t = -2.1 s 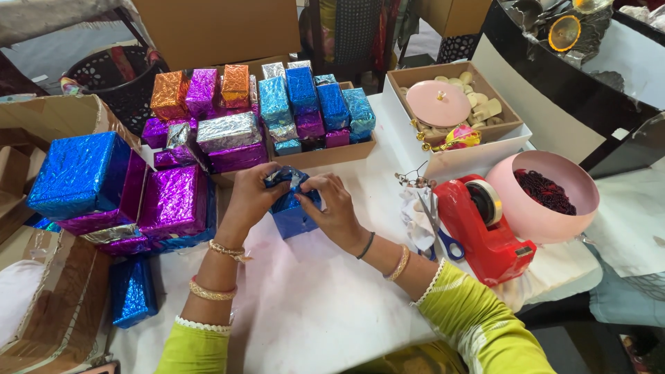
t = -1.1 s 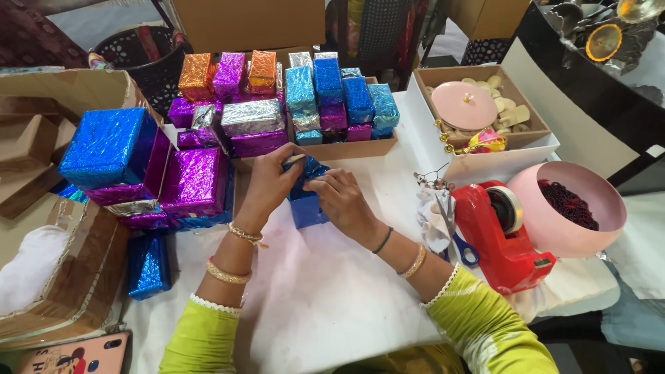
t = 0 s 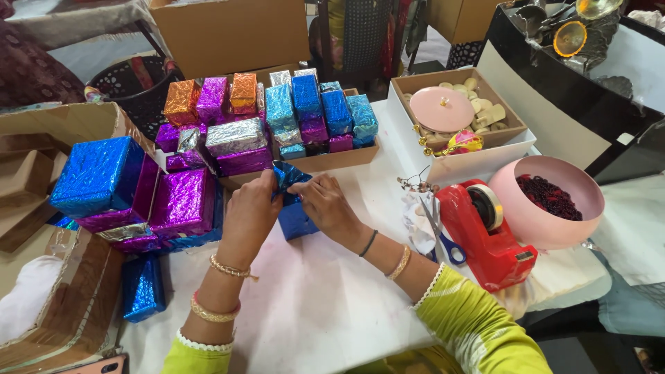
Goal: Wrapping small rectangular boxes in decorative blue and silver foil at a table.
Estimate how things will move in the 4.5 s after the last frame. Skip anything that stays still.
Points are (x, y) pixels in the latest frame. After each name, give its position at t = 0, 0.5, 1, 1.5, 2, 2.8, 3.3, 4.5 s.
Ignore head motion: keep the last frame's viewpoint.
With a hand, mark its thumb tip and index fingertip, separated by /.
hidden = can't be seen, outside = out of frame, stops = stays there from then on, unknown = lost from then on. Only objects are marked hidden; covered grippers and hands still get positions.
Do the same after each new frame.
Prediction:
left hand: (281, 195)/(272, 189) (284, 192)/(285, 186) (280, 191)/(279, 180) (289, 203)/(292, 185) (293, 201)/(288, 184) (299, 211)/(292, 189) stops
right hand: (303, 199)/(292, 189) (301, 194)/(300, 180) (299, 194)/(296, 180) (304, 192)/(302, 177) (306, 192)/(304, 178) (275, 179)/(275, 150) (278, 183)/(279, 146) (285, 178)/(284, 152)

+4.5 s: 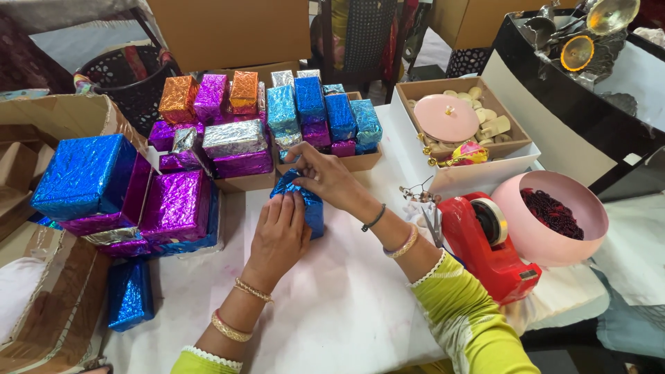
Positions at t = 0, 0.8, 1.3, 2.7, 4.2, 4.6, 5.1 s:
left hand: (304, 221)/(296, 192) (305, 221)/(296, 194) (277, 186)/(272, 168) (285, 178)/(279, 174) (286, 182)/(279, 176) (291, 186)/(282, 181) (287, 194)/(284, 186)
right hand: (292, 185)/(292, 157) (291, 188)/(295, 159) (291, 187)/(294, 162) (296, 179)/(294, 159) (295, 185)/(291, 167) (298, 188)/(302, 178) (301, 192)/(300, 184)

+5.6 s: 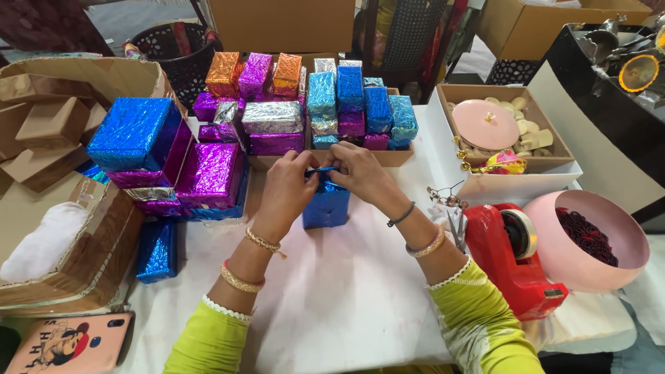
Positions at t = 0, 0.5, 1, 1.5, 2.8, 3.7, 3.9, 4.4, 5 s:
left hand: (317, 174)/(314, 163) (316, 179)/(316, 166) (314, 182)/(315, 176) (317, 190)/(321, 184) (316, 202)/(312, 192) (317, 202)/(313, 190) (316, 201)/(313, 191) (315, 201)/(313, 190) (313, 195)/(319, 180)
right hand: (329, 173)/(331, 163) (331, 175)/(333, 165) (340, 189)/(333, 178) (340, 198)/(329, 181) (337, 194)/(332, 180) stops

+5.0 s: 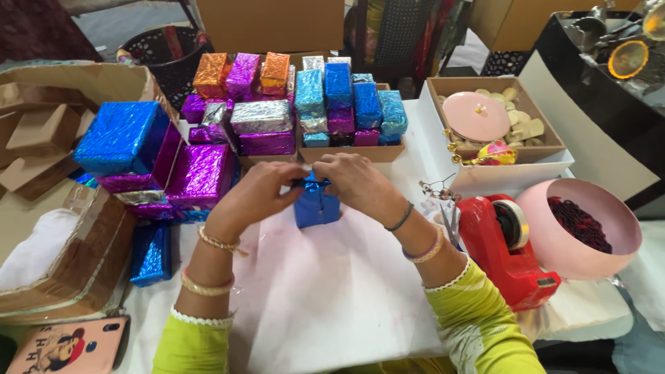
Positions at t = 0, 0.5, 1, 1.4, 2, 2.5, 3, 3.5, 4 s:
strip of clear tape: hidden hidden hidden hidden hidden (530, 254) (538, 261) (545, 275) (544, 280)
right hand: (326, 191)/(320, 177) (323, 189)/(321, 174) (322, 190)/(320, 165) (348, 185)/(358, 168) (540, 273)/(546, 261) (536, 259)/(540, 257) (543, 259)/(549, 259) (546, 273)/(565, 268) (545, 281)/(555, 281)

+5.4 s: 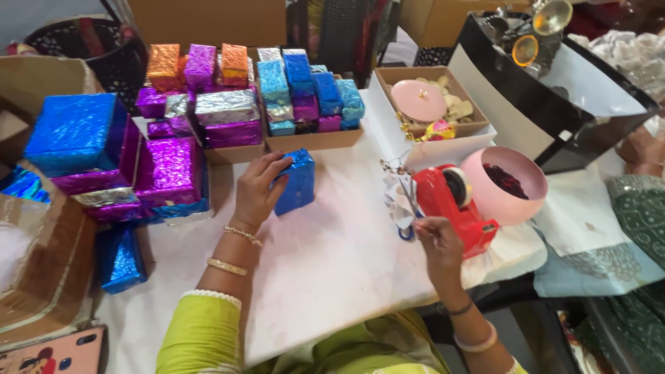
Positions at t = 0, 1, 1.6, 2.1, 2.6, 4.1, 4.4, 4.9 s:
strip of clear tape: (418, 221) (295, 159) (302, 153) hidden hidden hidden hidden hidden
right hand: (418, 229)/(421, 224) (295, 163)/(302, 159) (301, 170)/(303, 150) (316, 160)/(307, 155) (311, 157)/(303, 163) (326, 150)/(313, 157) (329, 162)/(312, 149) (298, 183)/(299, 170)

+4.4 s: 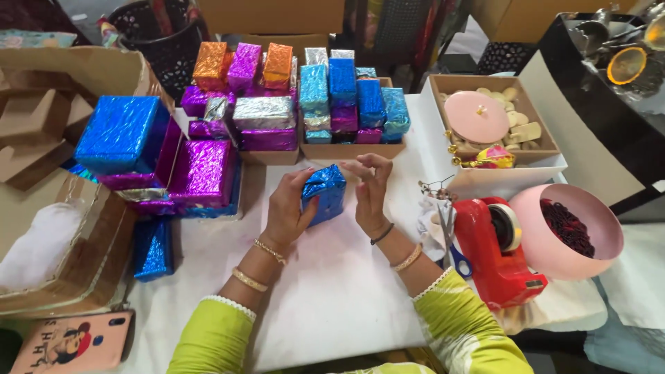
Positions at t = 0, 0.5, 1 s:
right hand: (360, 182)/(345, 163) (327, 194)/(330, 181) (335, 192)/(349, 188)

